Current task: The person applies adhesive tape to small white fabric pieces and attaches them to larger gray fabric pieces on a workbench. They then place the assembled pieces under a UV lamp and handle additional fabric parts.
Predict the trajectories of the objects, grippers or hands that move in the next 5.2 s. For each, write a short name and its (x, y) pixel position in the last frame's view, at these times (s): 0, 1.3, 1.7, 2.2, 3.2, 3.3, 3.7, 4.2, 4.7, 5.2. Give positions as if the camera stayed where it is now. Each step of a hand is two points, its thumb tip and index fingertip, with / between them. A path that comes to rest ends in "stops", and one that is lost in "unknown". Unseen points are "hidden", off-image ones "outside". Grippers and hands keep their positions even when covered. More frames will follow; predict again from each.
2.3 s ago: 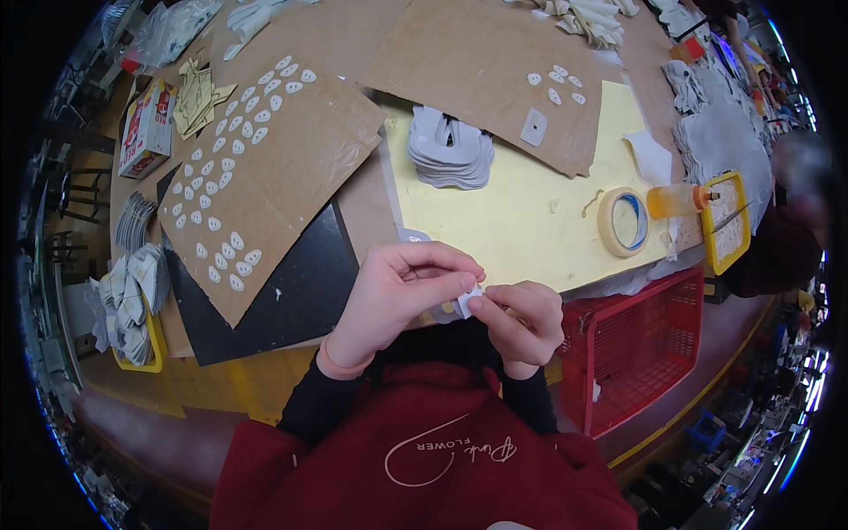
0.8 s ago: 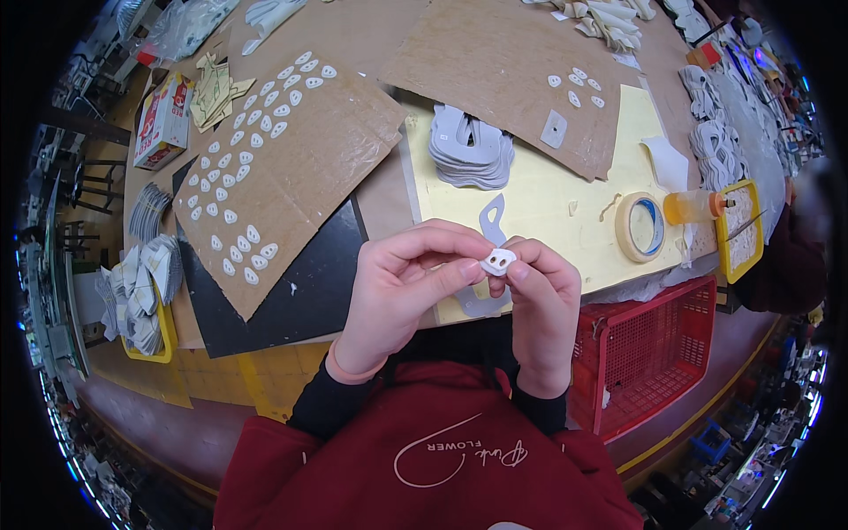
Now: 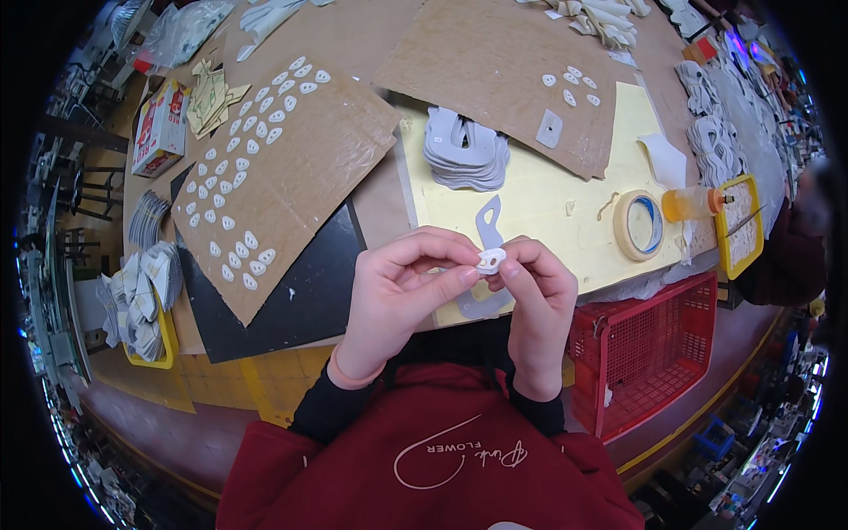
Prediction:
small white oval piece with holes: (490, 261) (482, 267) (493, 272) (486, 258) (535, 233) (535, 234) (531, 237) (533, 237) (534, 225) (539, 221)
left hand: (467, 279)/(472, 257) (468, 274)/(465, 243) (485, 288)/(490, 262) (470, 264)/(480, 251) (528, 241)/(525, 233) (531, 238)/(526, 229) (525, 237)/(522, 223) (528, 239)/(525, 226) (532, 227)/(525, 220) (530, 227)/(526, 216)
right hand: (503, 262)/(493, 264) (484, 266)/(483, 267) (500, 253)/(495, 272) (519, 250)/(500, 261) (570, 210)/(575, 207) (564, 211)/(570, 210) (538, 238)/(543, 238) (539, 238)/(546, 242) (540, 224)/(548, 228) (556, 215)/(557, 219)

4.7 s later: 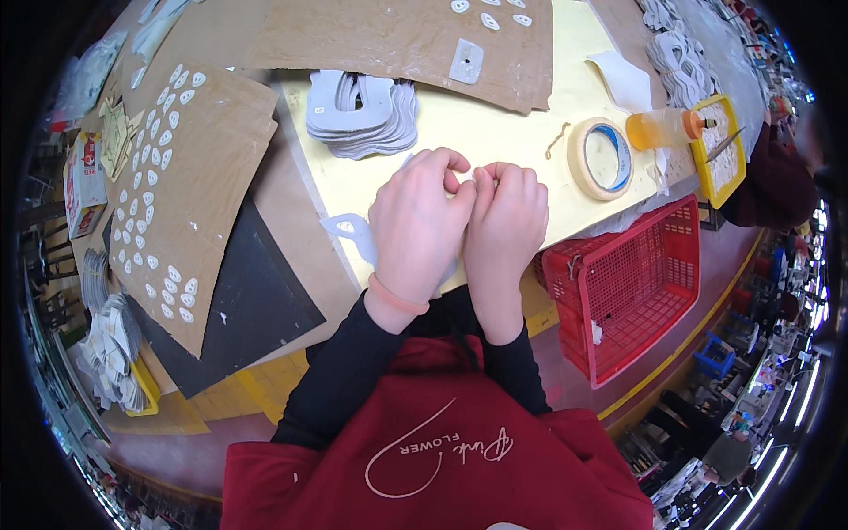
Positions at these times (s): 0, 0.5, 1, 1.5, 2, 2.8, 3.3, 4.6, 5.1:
small white oval piece with holes: (470, 178) (477, 172) (474, 182) (472, 176) (471, 182) (468, 172) (476, 185) (486, 177) (499, 200)
left hand: (467, 182)/(458, 174) (466, 182)/(459, 169) (467, 185)/(458, 173) (466, 184)/(451, 159) (461, 185)/(447, 158) (462, 180)/(448, 157) (466, 188)/(455, 166) (483, 183)/(478, 171) (494, 194)/(498, 195)
right hand: (479, 175)/(489, 177) (497, 161)/(499, 165) (486, 180)/(490, 181) (483, 163)/(484, 166) (481, 176)/(482, 177) (478, 169)/(484, 174) (490, 179)/(496, 185) (494, 183)/(496, 179) (507, 194)/(507, 190)

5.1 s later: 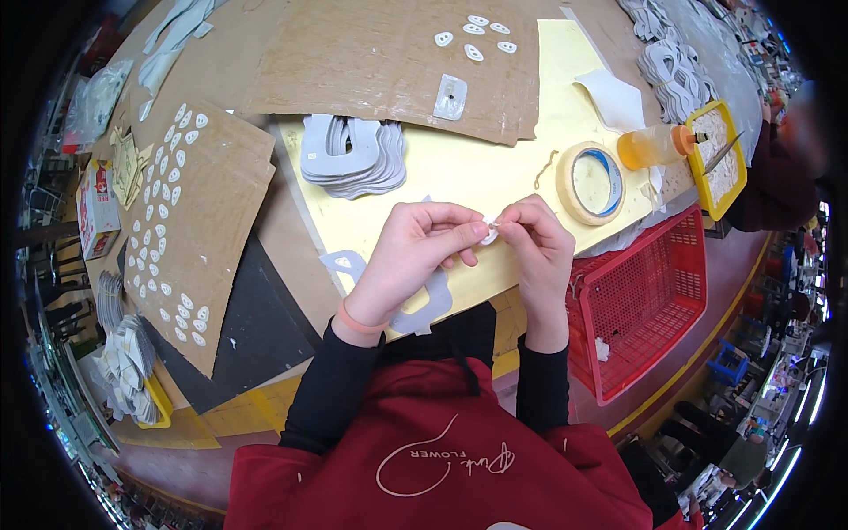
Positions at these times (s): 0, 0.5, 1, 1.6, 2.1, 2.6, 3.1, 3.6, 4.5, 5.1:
small white oval piece with holes: (488, 232) (486, 231) (473, 218) (462, 204) (475, 220) (476, 219) (475, 215) (481, 216) (487, 229) (491, 229)
left hand: (481, 227)/(487, 227) (484, 229)/(486, 228) (473, 221)/(475, 219) (459, 212)/(457, 210) (471, 216)/(472, 217) (472, 222)/(479, 217) (469, 216)/(468, 206) (470, 219)/(473, 207) (410, 223)/(416, 207) (258, 292)/(263, 250)
right hand: (496, 226)/(496, 221) (535, 199)/(529, 197) (484, 216)/(486, 208) (469, 207)/(465, 200) (483, 217)/(487, 215) (535, 201)/(522, 199) (512, 217)/(518, 203) (513, 220)/(514, 211) (498, 225)/(500, 217) (457, 185)/(463, 144)

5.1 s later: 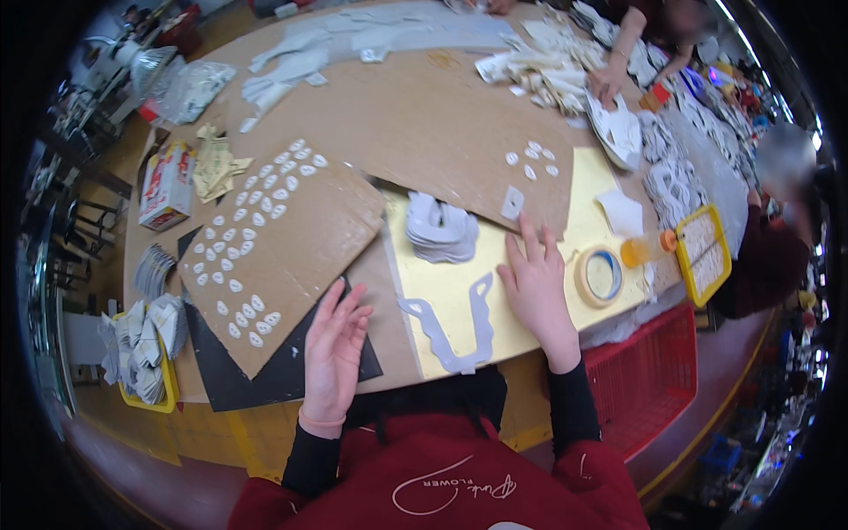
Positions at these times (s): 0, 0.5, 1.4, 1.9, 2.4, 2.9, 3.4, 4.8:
cardboard sheet with a few white ovals: (474, 143) (525, 163) (631, 242) (738, 359) (689, 410) (623, 380) (618, 387) hidden
stack of white shoe uppers: (615, 130) (615, 130) (615, 130) (615, 130) (615, 130) (615, 130) (615, 130) (317, 75)
left hand: (342, 311)/(346, 283) (306, 294)/(320, 272) (274, 351)/(308, 354) (214, 326)/(273, 343) (114, 352)/(148, 385) (183, 380)/(269, 381) (615, 182)/(595, 154) (290, 110)/(296, 81)
right hand: (504, 269)/(513, 239) (565, 262)/(587, 227) (650, 342)/(691, 320) (712, 447)/(728, 462) (641, 438)/(655, 444) (590, 397)/(609, 399) (595, 395)/(601, 395) (594, 276)/(589, 262)

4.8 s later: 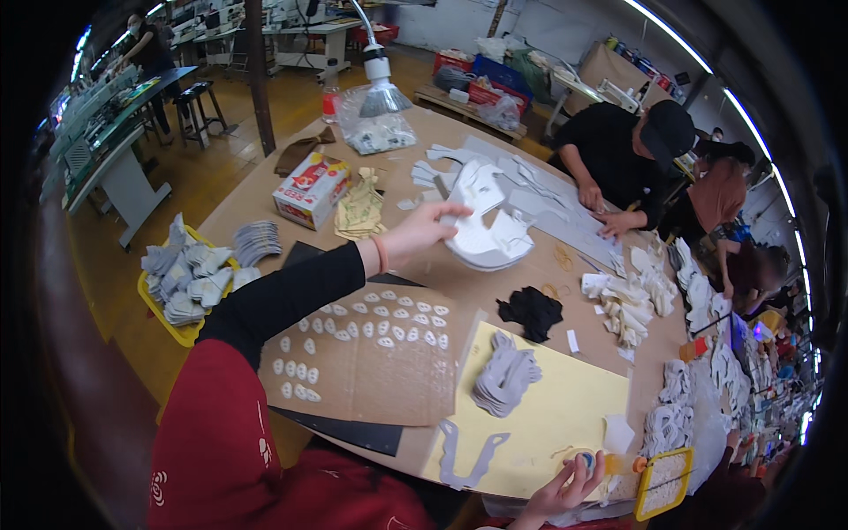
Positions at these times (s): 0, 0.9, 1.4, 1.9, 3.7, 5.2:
stack of white shoe uppers: (485, 219) (435, 238) stops
left hand: (457, 235)/(472, 214) (330, 6)/(313, 1) outside/(295, 6) (270, 29)/(272, 25) (175, 469)/(135, 493) (444, 314)/(442, 323)
right hand: (574, 467)/(578, 456) (525, 384)/(523, 366) (522, 385)/(520, 366) (583, 428)/(587, 418) (558, 455)/(564, 433) (450, 310)/(461, 296)

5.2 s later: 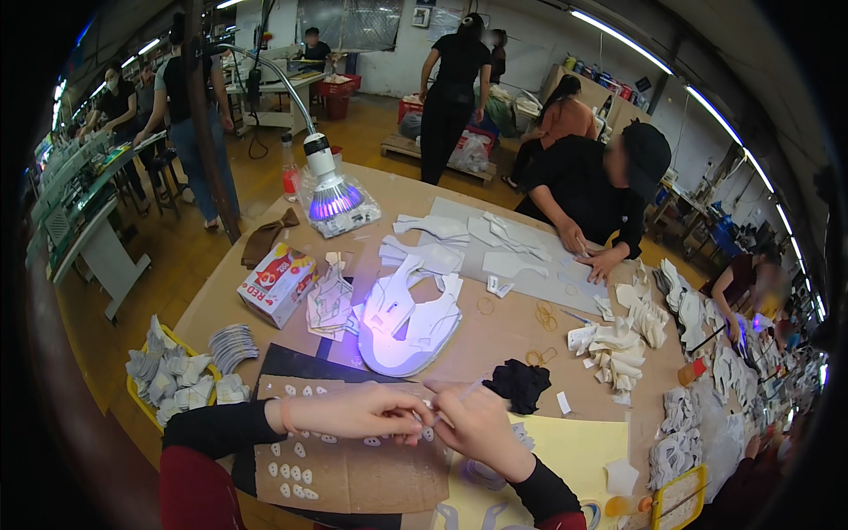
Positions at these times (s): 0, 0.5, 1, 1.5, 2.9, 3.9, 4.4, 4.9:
single white shoe upper: hidden hidden hidden hidden (493, 331) (481, 356) stops
bunch of yellow paper templates: (331, 299) (331, 299) (331, 299) (329, 296) (338, 301) (319, 287) (321, 294) (329, 307)
thin white pen: (472, 388) (517, 434) (525, 411) (448, 401) hidden (527, 405) (535, 423) hidden
left hand: (419, 424)/(420, 426) (354, 404)/(356, 375) (355, 418)/(360, 395) (362, 335)/(359, 313) (334, 333)/(332, 303) (298, 302)/(298, 286) (294, 301)/(293, 282) (313, 321)/(306, 295)
right hand: (426, 412)/(435, 399) (497, 430)/(506, 427) (480, 437)/(489, 428) (449, 393)/(438, 372) (547, 362)/(532, 347) (510, 400)/(500, 381) (518, 414)/(508, 394) (484, 421)/(475, 402)

